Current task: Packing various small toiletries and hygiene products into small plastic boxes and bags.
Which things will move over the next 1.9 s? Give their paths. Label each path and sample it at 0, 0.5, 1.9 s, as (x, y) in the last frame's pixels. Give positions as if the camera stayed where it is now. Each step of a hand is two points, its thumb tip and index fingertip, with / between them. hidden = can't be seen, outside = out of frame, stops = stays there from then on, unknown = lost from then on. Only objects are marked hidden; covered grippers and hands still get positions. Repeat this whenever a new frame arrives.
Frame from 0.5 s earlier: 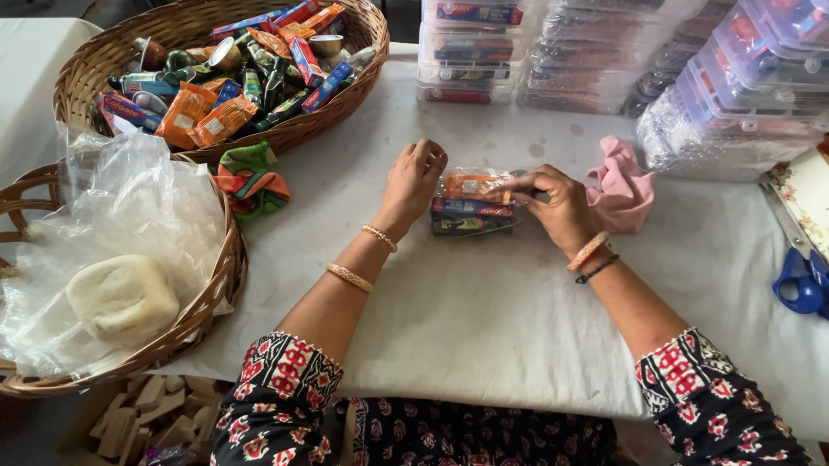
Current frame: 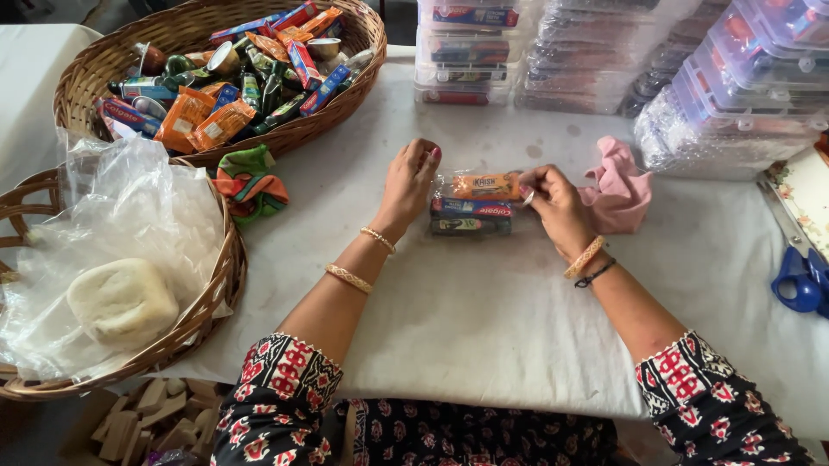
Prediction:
orange sachet in clear wrap: (484, 186) (467, 189) (467, 189)
right hand: (524, 185)/(526, 178) (536, 174)/(505, 182) (529, 194)/(526, 168)

